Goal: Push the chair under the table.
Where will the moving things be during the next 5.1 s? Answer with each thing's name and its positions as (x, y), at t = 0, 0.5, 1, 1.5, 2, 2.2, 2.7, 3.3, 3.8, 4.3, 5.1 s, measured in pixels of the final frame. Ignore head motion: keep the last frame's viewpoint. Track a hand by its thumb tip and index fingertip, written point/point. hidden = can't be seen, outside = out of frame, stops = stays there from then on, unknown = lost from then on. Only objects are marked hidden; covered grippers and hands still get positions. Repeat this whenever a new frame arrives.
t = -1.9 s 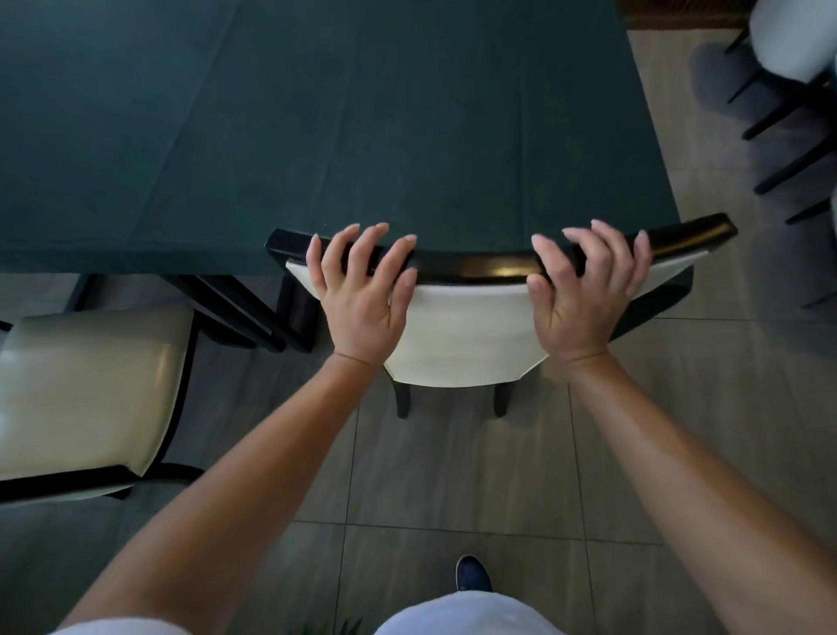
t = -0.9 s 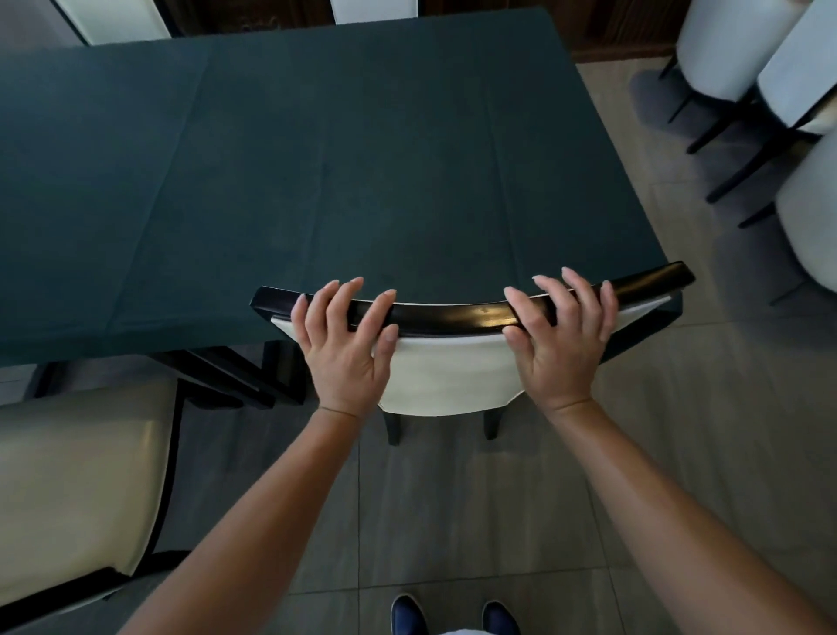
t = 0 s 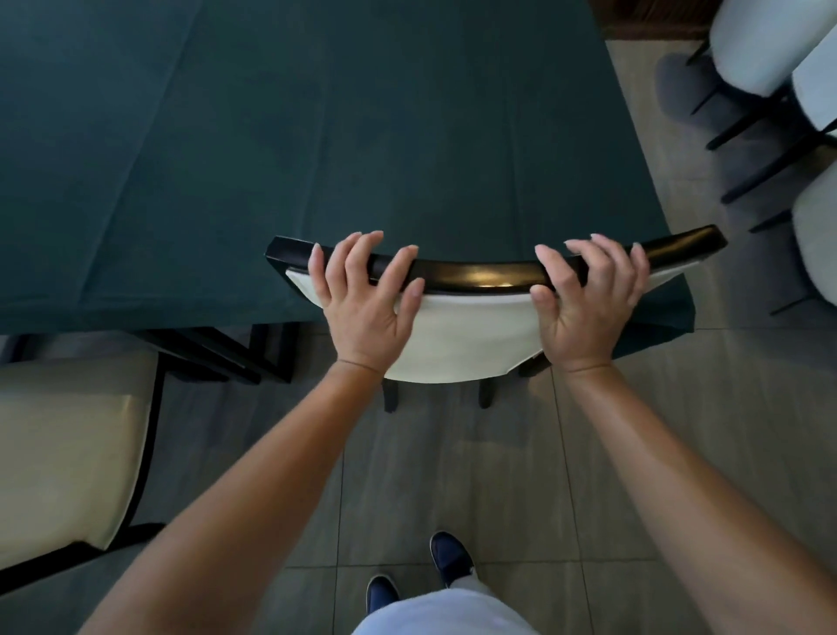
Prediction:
cream chair with black frame: (464, 330) (456, 329) (456, 333) (388, 343) stops
left hand: (410, 266)/(401, 244) (406, 272)/(392, 250) (414, 288)/(403, 259) (176, 494)/(169, 415) unknown
right hand: (548, 281)/(553, 244) (541, 278)/(545, 246) (548, 287)/(551, 259) (494, 360)/(464, 245) unknown

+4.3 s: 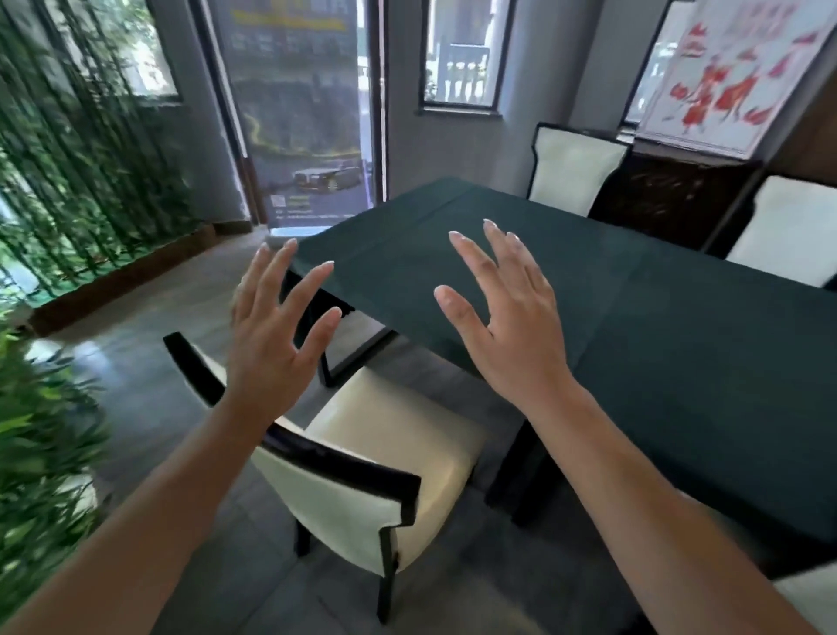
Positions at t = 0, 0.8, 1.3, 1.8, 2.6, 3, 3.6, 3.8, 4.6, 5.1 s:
cream chair with black frame: (353, 478) (353, 478) (353, 478) (356, 485) (362, 472) (360, 471) (391, 458) (393, 458) (390, 428) (427, 435)
left hand: (332, 306)/(321, 262) (293, 332)/(303, 300) (239, 392)/(249, 357) (228, 395)/(246, 380) (237, 364)/(255, 353) (235, 362)/(256, 353) (285, 352)/(299, 342) (286, 349)/(301, 340) (282, 314)/(295, 306) (324, 325)/(333, 316)
right hand: (446, 284)/(458, 232) (397, 340)/(437, 298) (330, 404)/(372, 372) (295, 444)/(326, 427) (293, 402)/(322, 395) (294, 403)/(322, 396) (349, 385)/(374, 378) (349, 382)/(373, 376) (332, 356)/(351, 345) (387, 359)/(407, 346)

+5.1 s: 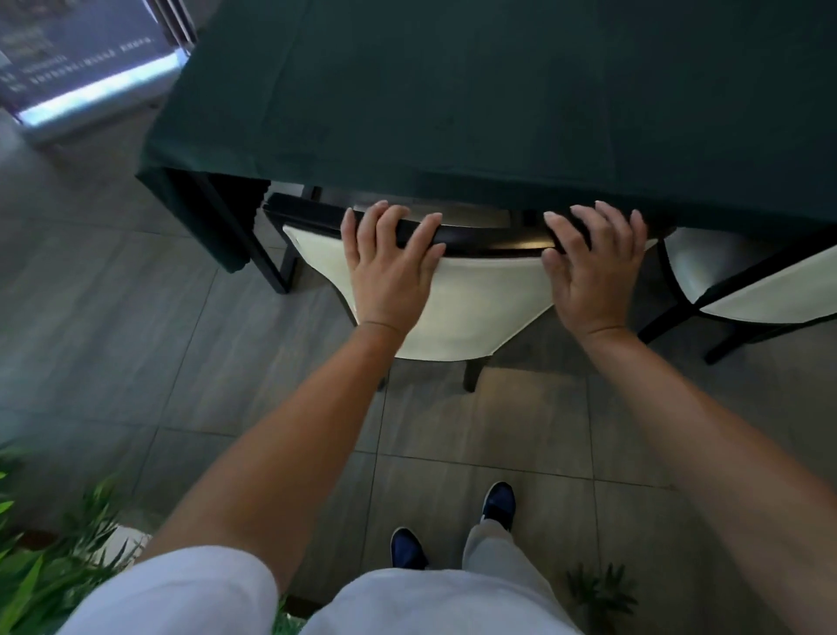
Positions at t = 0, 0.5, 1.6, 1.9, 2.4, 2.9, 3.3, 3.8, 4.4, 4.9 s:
cream chair with black frame: (458, 291) (460, 288) (429, 253) (440, 260) (443, 264) (452, 225) (480, 213) (520, 213) (471, 192) (425, 173)
left hand: (430, 235)/(422, 215) (427, 230)/(421, 208) (371, 179)/(364, 158) (388, 188)/(380, 172) (391, 206)/(383, 189) (398, 149)/(389, 133) (433, 156)/(425, 134) (495, 167)/(492, 142) (436, 136)/(425, 118) (391, 113)/(380, 94)
right hand: (553, 241)/(560, 211) (553, 236)/(559, 209) (492, 185)/(499, 181) (507, 193)/(514, 186) (510, 212)/(516, 203) (521, 152)/(521, 151) (558, 150)/(551, 145) (615, 139)/(604, 130) (553, 121)/(544, 131) (502, 116)/(501, 125)

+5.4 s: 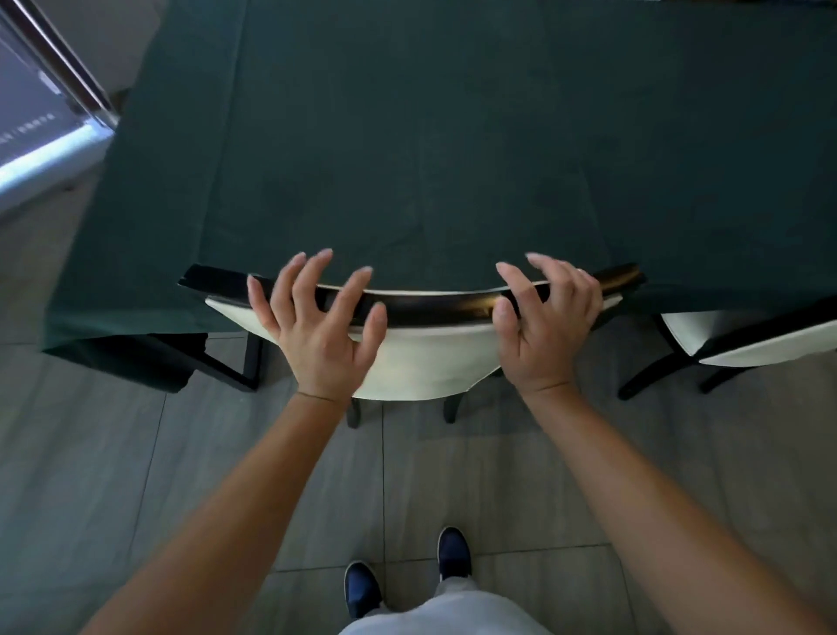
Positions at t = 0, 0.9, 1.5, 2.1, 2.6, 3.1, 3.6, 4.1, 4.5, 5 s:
cream chair with black frame: (421, 354) (428, 340) (423, 335) (401, 327) (398, 324) stops
left hand: (371, 289)/(360, 268) (398, 262)/(403, 255) (419, 261)/(414, 247) (386, 272)/(369, 253) (379, 265)/(359, 245) (384, 269)/(361, 241) (338, 279)/(312, 209) outside outside outside
right hand: (513, 286)/(512, 261) (551, 250)/(541, 230) (548, 254)/(539, 241) (510, 259)/(511, 247) (498, 260)/(499, 236) (503, 267)/(495, 248) (599, 248)/(571, 201) unknown

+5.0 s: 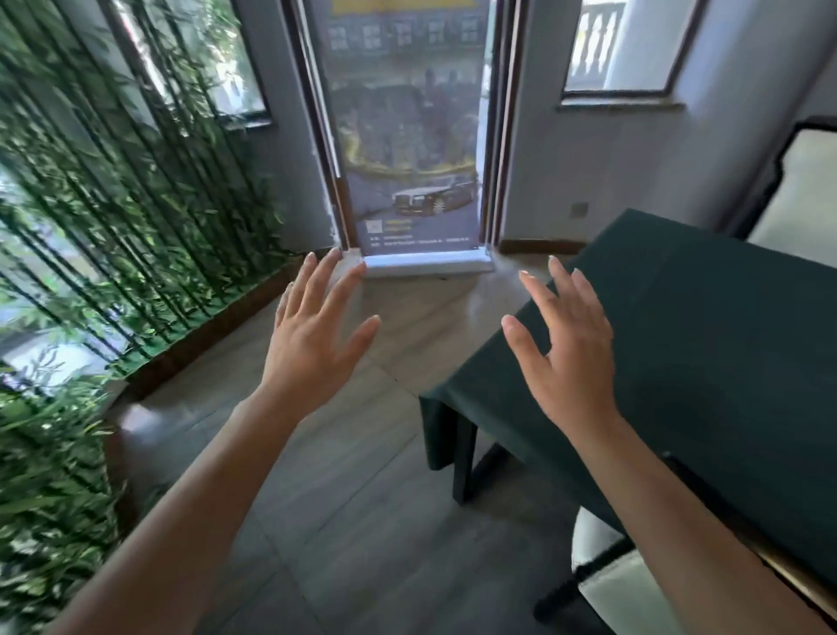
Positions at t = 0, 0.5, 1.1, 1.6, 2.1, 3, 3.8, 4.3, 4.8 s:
left hand: (373, 319)/(359, 264) (341, 251)/(339, 220) (373, 194)/(380, 172) (434, 142)/(440, 126) (471, 115)/(479, 103) (572, 90)/(580, 80) (641, 75)/(653, 68) (724, 60)/(739, 52) (810, 70)/(830, 65)
right hand: (512, 316)/(525, 274) (443, 236)/(461, 213) (449, 190)/(472, 170) (494, 148)/(518, 135) (524, 113)/(547, 103) (625, 94)/(648, 90) (672, 82)/(694, 82) (768, 64)/(797, 63) outside

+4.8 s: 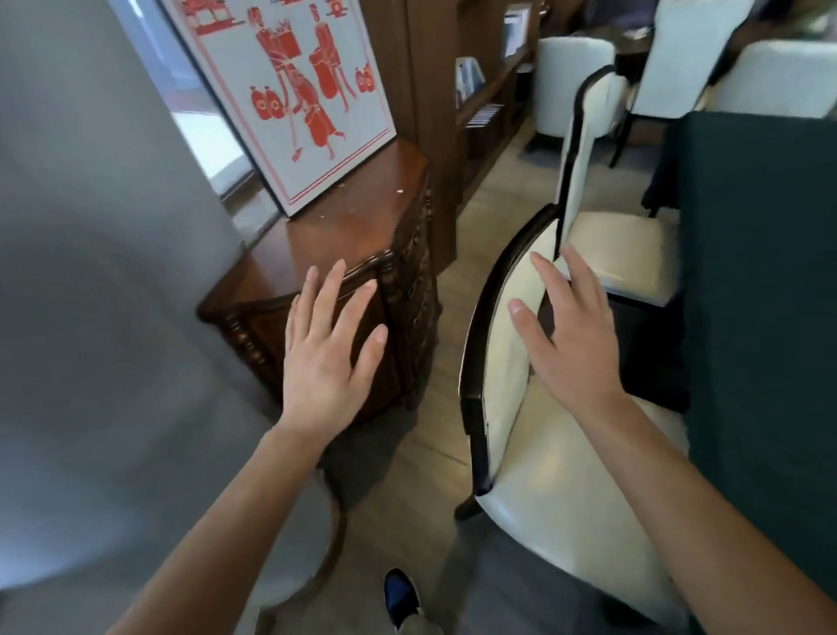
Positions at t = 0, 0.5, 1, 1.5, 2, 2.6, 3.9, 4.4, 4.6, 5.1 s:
cream chair with black frame: (549, 426) (549, 426) (549, 426) (549, 426) (549, 426) (549, 426) (563, 428) (582, 433) (585, 452) (650, 437)
left hand: (374, 326)/(367, 286) (411, 196)/(415, 169) (511, 144)/(526, 118) (551, 145)/(580, 127) (581, 173)/(617, 161) (527, 241)/(553, 245) (575, 241)/(601, 247) (607, 252)/(630, 256) (619, 269)/(644, 274) (723, 239)/(716, 262)
right hand: (518, 299)/(535, 258) (528, 188)/(545, 157) (605, 146)/(627, 121) (633, 148)/(674, 128) (639, 186)/(695, 169) (521, 284)/(559, 303) (563, 316)/(581, 345) (596, 329)/(630, 347) (626, 357)/(653, 381) (699, 321)/(741, 338)

